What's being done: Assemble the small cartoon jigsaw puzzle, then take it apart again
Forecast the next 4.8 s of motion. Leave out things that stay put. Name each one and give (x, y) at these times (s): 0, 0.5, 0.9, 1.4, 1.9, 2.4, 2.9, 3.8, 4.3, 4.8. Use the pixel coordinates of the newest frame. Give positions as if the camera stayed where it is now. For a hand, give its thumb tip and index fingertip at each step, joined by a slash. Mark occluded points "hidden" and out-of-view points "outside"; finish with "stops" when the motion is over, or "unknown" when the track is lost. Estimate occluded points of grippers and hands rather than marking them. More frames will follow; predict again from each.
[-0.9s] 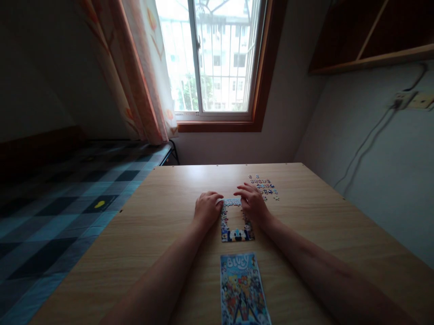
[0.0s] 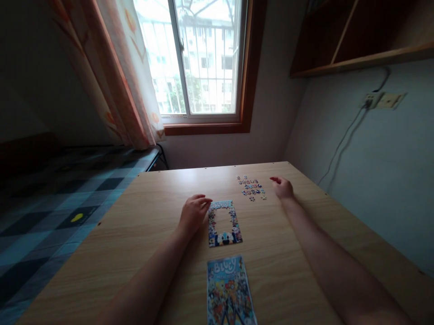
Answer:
small colorful jigsaw piece: (263, 191) (263, 191) (264, 189) (254, 184) (220, 206) (218, 205) (218, 209) stops
left hand: (209, 202)/(212, 201) (208, 202)/(210, 199) (207, 202)/(209, 199) (210, 202)/(211, 200) (218, 207)/(219, 203) (217, 206)/(218, 204) (208, 204)/(210, 200) (210, 207)/(211, 204) (213, 206)/(211, 201) (212, 202)/(210, 201)
right hand: (274, 183)/(270, 179) (264, 188)/(265, 189) (267, 193)/(265, 190) (254, 186)/(252, 185) (220, 207)/(222, 204) (220, 208)/(218, 208) (220, 208)/(217, 210) (219, 212)/(217, 213) (229, 197)/(223, 196) (275, 160)/(268, 158)

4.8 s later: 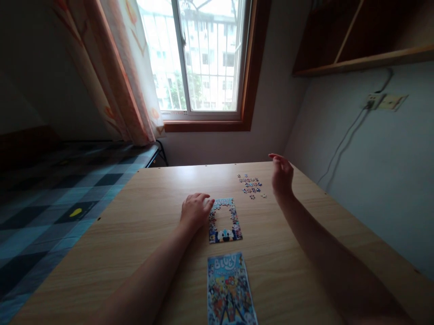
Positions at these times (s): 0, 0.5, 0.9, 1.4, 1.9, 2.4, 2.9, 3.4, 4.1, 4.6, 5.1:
small multicolored jigsaw piece: (247, 185) (247, 185) (247, 185) (247, 185) (247, 185) (247, 185) (250, 185) (252, 178) (252, 164) (231, 196) (222, 203)
left hand: (212, 200)/(210, 198) (213, 203)/(210, 199) (210, 198)/(211, 200) (205, 194)/(207, 198) (205, 195)/(208, 198) (206, 196)/(208, 199) (206, 196)/(208, 199) (206, 196)/(208, 199) (206, 196)/(208, 199) (207, 199)/(209, 199) (211, 204)/(213, 202)
right hand: (276, 158)/(269, 156) (266, 171)/(263, 169) (259, 183)/(255, 180) (257, 181)/(255, 178) (256, 173)/(254, 172) (254, 182)/(252, 182) (252, 185)/(251, 184) (253, 176)/(254, 176) (249, 163)/(246, 160) (231, 198)/(225, 191) (224, 205)/(218, 200)

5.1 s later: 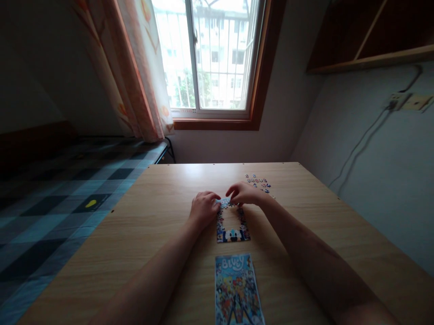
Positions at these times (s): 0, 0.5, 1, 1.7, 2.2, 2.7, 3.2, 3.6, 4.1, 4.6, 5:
small pale blue jigsaw piece: (254, 175) (254, 175) (254, 175) (254, 175) (254, 175) (254, 175) (256, 175) (261, 176) (278, 181) (279, 181) (282, 177)
left hand: (218, 202)/(220, 200) (220, 203)/(221, 202) (220, 203)/(221, 202) (219, 203)/(222, 202) (223, 205)/(227, 207) (221, 207)/(229, 206) (216, 202)/(223, 196) (217, 202)/(221, 197) (212, 197)/(216, 191) stops
right hand: (231, 204)/(225, 199) (230, 205)/(225, 199) (230, 205)/(225, 200) (229, 205)/(224, 192) (240, 180)/(239, 180) (266, 166)/(262, 165) (258, 176)/(257, 173) (263, 171)/(263, 174) (278, 180)/(281, 182) (280, 182)/(281, 181) (282, 179)/(282, 178)

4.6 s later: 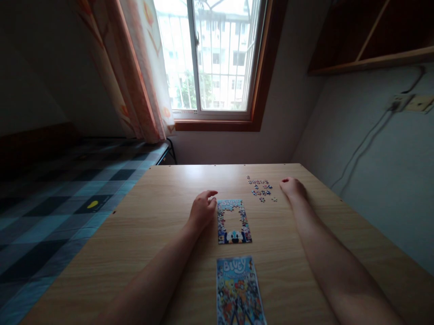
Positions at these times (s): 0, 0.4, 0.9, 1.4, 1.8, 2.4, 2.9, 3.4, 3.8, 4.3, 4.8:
small pale blue jigsaw piece: (281, 182) (284, 179) (271, 157) (236, 201) (237, 203) stops
left hand: (213, 198)/(218, 193) (214, 199)/(218, 193) (214, 200)/(219, 195) (220, 203)/(226, 200) (230, 206)/(231, 203) (229, 206)/(231, 207) (233, 210)/(234, 212) (232, 208)/(237, 203) (232, 208)/(236, 203) (232, 207)/(232, 204) (230, 206)/(233, 200)
right hand: (281, 183)/(282, 183) (284, 181)/(284, 179) (272, 159)/(271, 155) (235, 202)/(236, 199) (240, 203)/(235, 198) (238, 206)/(234, 200) (237, 206)/(235, 194) (240, 206)/(234, 195) (238, 208)/(235, 187) (241, 203)/(239, 201) (238, 205)/(235, 204)

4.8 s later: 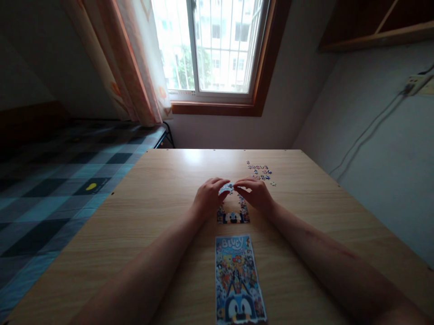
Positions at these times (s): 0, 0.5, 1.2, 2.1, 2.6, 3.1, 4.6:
left hand: (228, 189)/(231, 183) (224, 191)/(229, 191) (225, 192)/(229, 195) (212, 183)/(219, 182) (212, 184)/(219, 184) (217, 185)/(219, 182) (217, 183)/(219, 182)
right hand: (235, 188)/(233, 187) (236, 191)/(234, 192) (237, 192)/(234, 194) (244, 189)/(236, 193) (258, 172)/(250, 169) (284, 171)/(277, 167) (268, 177)/(269, 177)

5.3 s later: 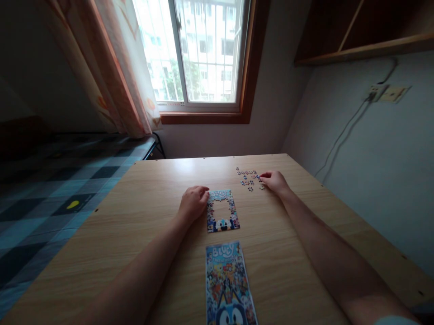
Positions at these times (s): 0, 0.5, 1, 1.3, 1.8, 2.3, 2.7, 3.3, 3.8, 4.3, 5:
small dark blue jigsaw piece: (260, 177) (259, 171) (226, 190) (221, 197) (242, 194) (245, 200) (245, 200) (245, 200) (237, 194) (226, 202) (223, 216)
left hand: (207, 192)/(210, 191) (207, 192)/(209, 190) (204, 190)/(208, 189) (217, 195)/(219, 193) (210, 193)/(214, 191) (204, 190)/(209, 188) (203, 190)/(209, 189) (196, 188)/(201, 184) (198, 188)/(202, 184) (201, 192)/(204, 188) (222, 219)/(219, 198)
right hand: (259, 179)/(260, 177) (261, 171)/(258, 169) (227, 193)/(224, 184) (221, 201)/(218, 188) (243, 192)/(240, 192) (242, 187)/(239, 186) (243, 187)/(242, 186) (244, 187)/(243, 187) (236, 193)/(236, 194) (227, 202)/(227, 204) (225, 216)/(227, 215)

